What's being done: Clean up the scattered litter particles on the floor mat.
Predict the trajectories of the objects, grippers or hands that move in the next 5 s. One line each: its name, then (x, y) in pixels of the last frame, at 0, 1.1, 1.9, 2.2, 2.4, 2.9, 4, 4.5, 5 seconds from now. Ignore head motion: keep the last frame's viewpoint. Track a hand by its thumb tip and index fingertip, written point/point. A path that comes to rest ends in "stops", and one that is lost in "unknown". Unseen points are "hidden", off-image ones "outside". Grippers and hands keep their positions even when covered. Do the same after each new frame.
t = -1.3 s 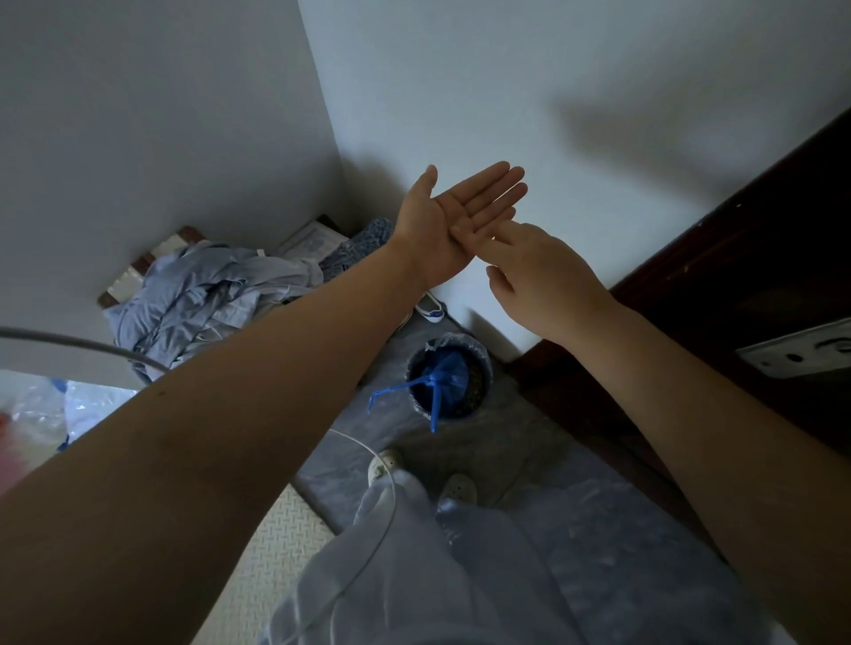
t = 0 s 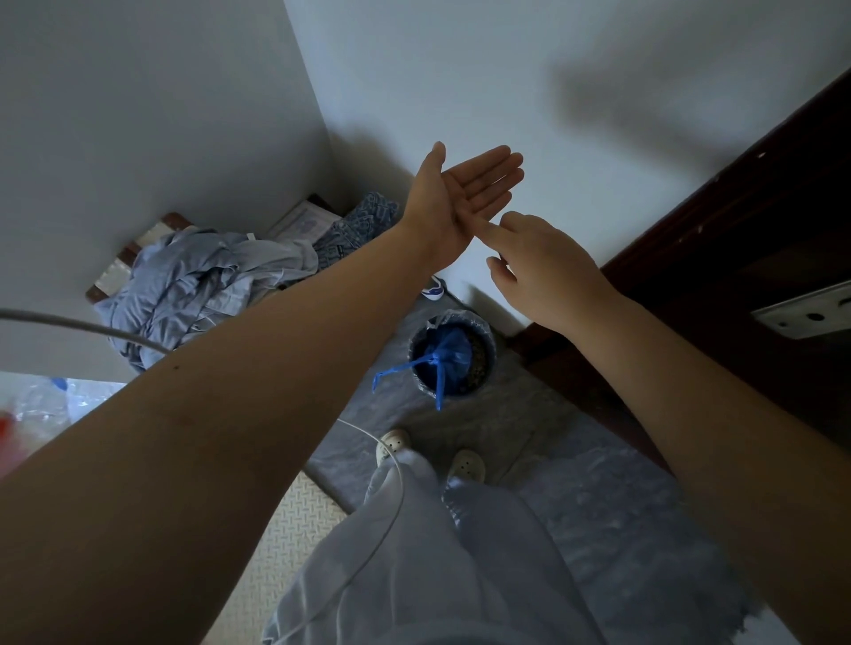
left hand: (445, 151)/(512, 165) (460, 153)/(523, 172) (461, 152)/(527, 172) (459, 152)/(525, 173) (459, 152)/(526, 172) (457, 156)/(520, 176) (453, 169)/(514, 187) (451, 171)/(511, 186) (459, 165)/(523, 182)
right hand: (492, 258)/(468, 212) (488, 263)/(471, 210) (490, 262)/(474, 207) (497, 276)/(482, 226) (488, 263)/(474, 208) (493, 271)/(481, 208) (491, 276)/(479, 210) stops

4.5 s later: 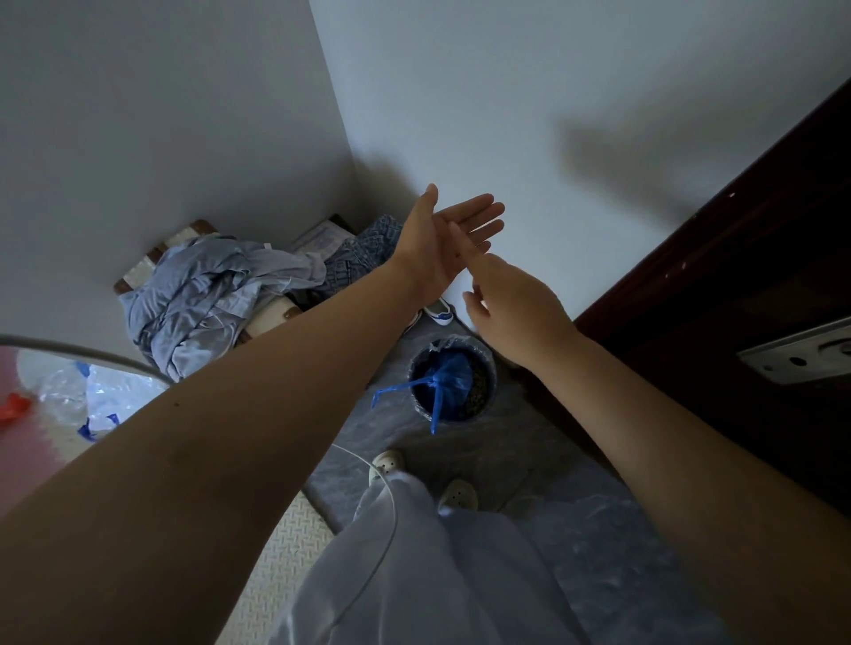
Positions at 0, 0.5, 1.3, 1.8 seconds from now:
left hand: (435, 192)/(492, 209) (441, 187)/(502, 206) (440, 205)/(494, 225) (456, 216)/(491, 231)
right hand: (465, 290)/(459, 224) (468, 292)/(458, 227) (470, 318)/(461, 261) (480, 313)/(478, 292)

